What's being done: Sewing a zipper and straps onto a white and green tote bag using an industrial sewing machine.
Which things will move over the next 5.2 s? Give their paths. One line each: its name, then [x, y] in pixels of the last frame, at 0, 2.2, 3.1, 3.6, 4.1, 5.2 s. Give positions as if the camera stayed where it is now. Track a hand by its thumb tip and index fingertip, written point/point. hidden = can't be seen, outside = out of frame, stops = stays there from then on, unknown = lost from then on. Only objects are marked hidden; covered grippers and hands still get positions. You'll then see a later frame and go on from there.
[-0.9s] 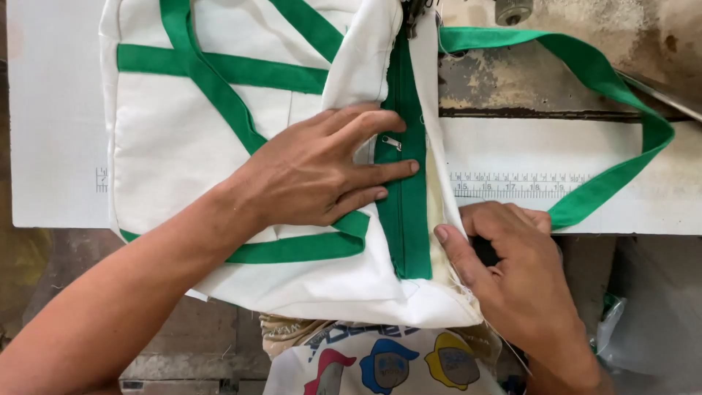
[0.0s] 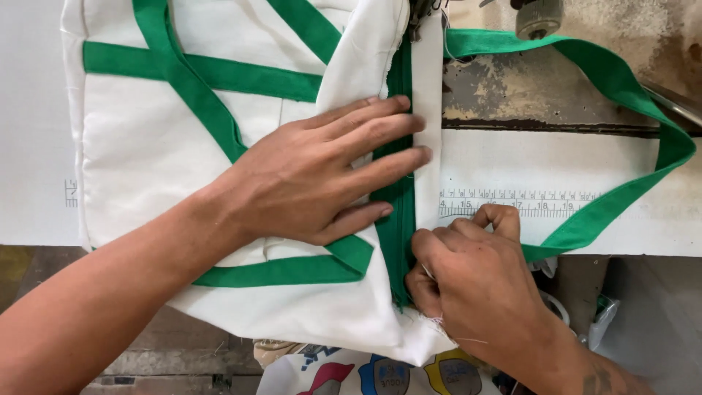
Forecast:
white tote bag with green straps and zipper: [269, 165] [266, 162] [273, 144] [262, 118] [299, 153] [277, 143]
left hand: [394, 208]/[424, 155] [391, 172]/[420, 132] [385, 146]/[420, 105] [390, 126]/[419, 73] [451, 362]/[446, 331] [392, 256]/[418, 192]
right hand: [442, 273]/[437, 281] [577, 210]/[581, 161] [428, 168]/[426, 96] [434, 134]/[427, 52] [465, 240]/[473, 252] [427, 270]/[443, 252]

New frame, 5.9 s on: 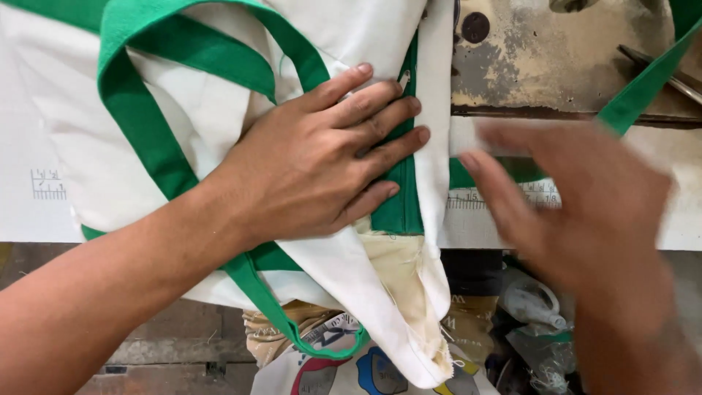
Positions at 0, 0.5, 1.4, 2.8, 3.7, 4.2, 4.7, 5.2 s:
white tote bag with green straps and zipper: [252, 137] [252, 135] [245, 138] [267, 99] [257, 98] [263, 94] [254, 90] [258, 97]
left hand: [400, 189]/[428, 129] [390, 207]/[421, 144] [397, 151]/[419, 101] [403, 209]/[425, 177] [372, 144]/[371, 152] [376, 171]/[380, 164] [366, 144]/[381, 149] [399, 305]/[378, 299]
right hand: [456, 189]/[470, 153] [418, 172]/[439, 61] [419, 179]/[421, 84] [418, 193]/[469, 127] [425, 159]/[425, 167] [404, 177]/[426, 146] [451, 143]/[440, 147] [436, 146]/[427, 166]

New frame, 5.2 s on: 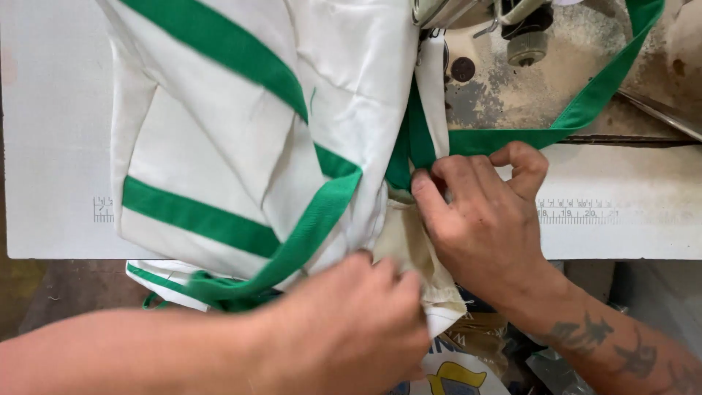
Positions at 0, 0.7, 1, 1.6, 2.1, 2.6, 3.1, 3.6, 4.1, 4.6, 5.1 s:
left hand: [409, 307]/[390, 303] [394, 181]/[382, 179] [404, 187]/[401, 160] [399, 197]/[420, 154] [394, 201]/[417, 168] [385, 221]/[399, 176] [382, 216]/[410, 170] [391, 217]/[416, 162] [391, 216]/[416, 163] [393, 219]/[393, 165] [400, 209]/[419, 147]
right hand: [434, 167]/[428, 184] [435, 171]/[433, 205] [439, 161]/[432, 192] [442, 230]/[488, 207] [428, 230]/[471, 220] [420, 246]/[424, 244] [418, 252]/[428, 252] [418, 253]/[434, 264] [412, 222]/[418, 149] stops

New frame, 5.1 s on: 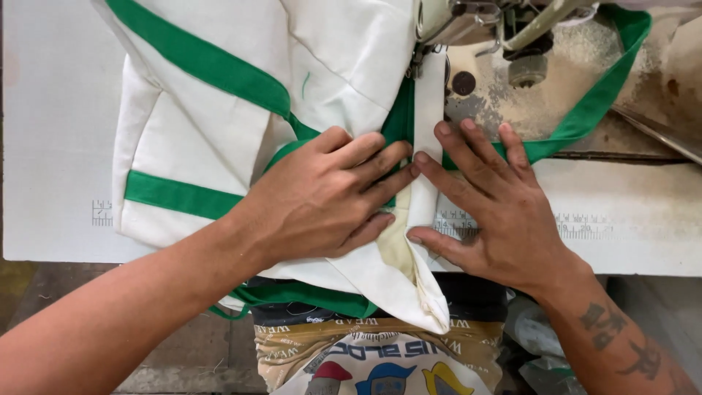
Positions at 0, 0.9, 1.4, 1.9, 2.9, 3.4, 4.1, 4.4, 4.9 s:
white tote bag with green straps and zipper: [280, 137] [274, 120] [267, 95] [273, 101] [273, 110] [271, 121] [269, 120] [264, 115] [263, 101]
left hand: [397, 220]/[419, 159] [393, 191]/[414, 121] [356, 295]/[361, 224] [393, 160]/[410, 108] [397, 179]/[410, 123] [395, 186]/[410, 117] [393, 183]/[410, 119] [386, 177]/[406, 113] [383, 145]/[407, 85]
right hand: [411, 232]/[419, 157] [409, 223]/[414, 145] [412, 193]/[415, 112] [414, 191]/[413, 111] [411, 195]/[424, 140] [404, 187]/[419, 125] [404, 188]/[413, 133] [403, 186]/[412, 129] [409, 160]/[416, 100]

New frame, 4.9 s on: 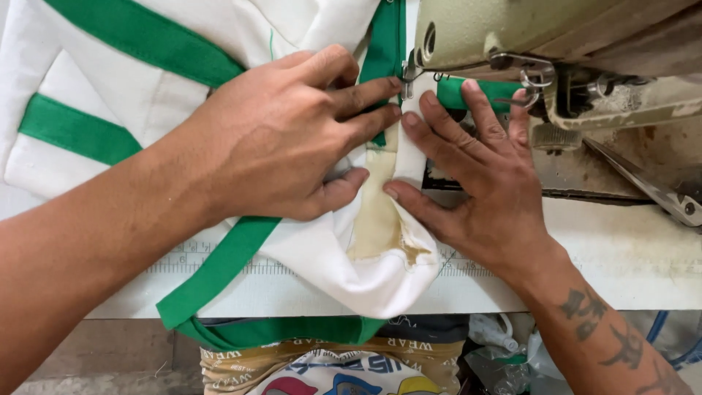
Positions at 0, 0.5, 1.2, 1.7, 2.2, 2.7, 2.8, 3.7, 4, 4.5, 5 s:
white tote bag with green straps and zipper: [219, 110] [222, 88] [183, 109] [150, 126] [137, 154] [134, 142] [138, 139] [146, 134] [145, 137] [139, 120] [154, 114]
right hand: [392, 185]/[406, 121] [398, 174]/[418, 104] unknown

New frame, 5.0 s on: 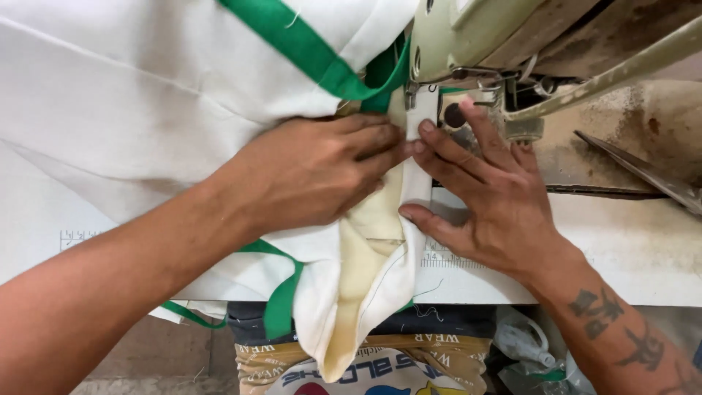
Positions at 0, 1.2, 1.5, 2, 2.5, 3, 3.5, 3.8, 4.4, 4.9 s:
white tote bag with green straps and zipper: [214, 126] [238, 121] [231, 198] [276, 219] [250, 207] [235, 211] [234, 197] stops
left hand: [381, 176]/[410, 141] [308, 321]/[328, 302] outside [450, 388]/[446, 383] [413, 302]/[312, 213] [380, 259]/[395, 212] [379, 241]/[410, 196] [377, 239]/[405, 199] [382, 231]/[409, 189] [374, 239]/[405, 193]
right hand: [405, 209]/[411, 143] [427, 169]/[440, 107] [445, 323]/[468, 283] [448, 272]/[477, 252] [440, 271]/[460, 287] [444, 253]/[449, 256] [430, 255]/[435, 276] [409, 254]/[412, 249] [452, 229]/[456, 210] [411, 242]/[412, 198]

